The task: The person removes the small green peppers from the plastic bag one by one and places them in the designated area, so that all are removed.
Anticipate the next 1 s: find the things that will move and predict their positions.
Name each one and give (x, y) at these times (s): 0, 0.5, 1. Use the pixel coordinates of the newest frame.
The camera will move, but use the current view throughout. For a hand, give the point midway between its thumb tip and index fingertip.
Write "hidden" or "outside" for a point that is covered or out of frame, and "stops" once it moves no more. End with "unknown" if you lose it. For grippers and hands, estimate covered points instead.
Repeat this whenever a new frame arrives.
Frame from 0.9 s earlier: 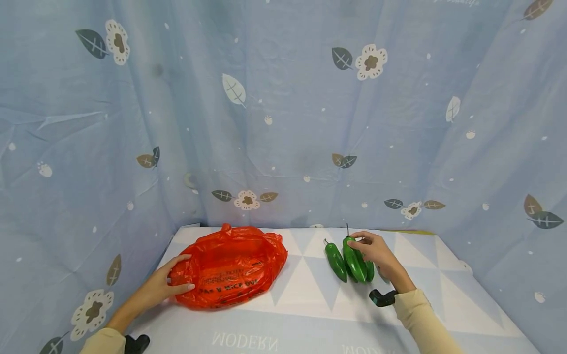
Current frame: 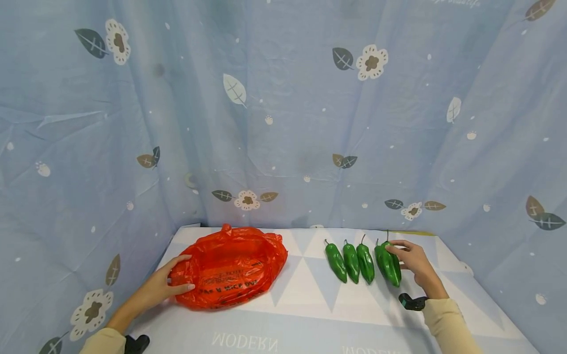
right hand: (386, 245) (398, 248) (397, 250)

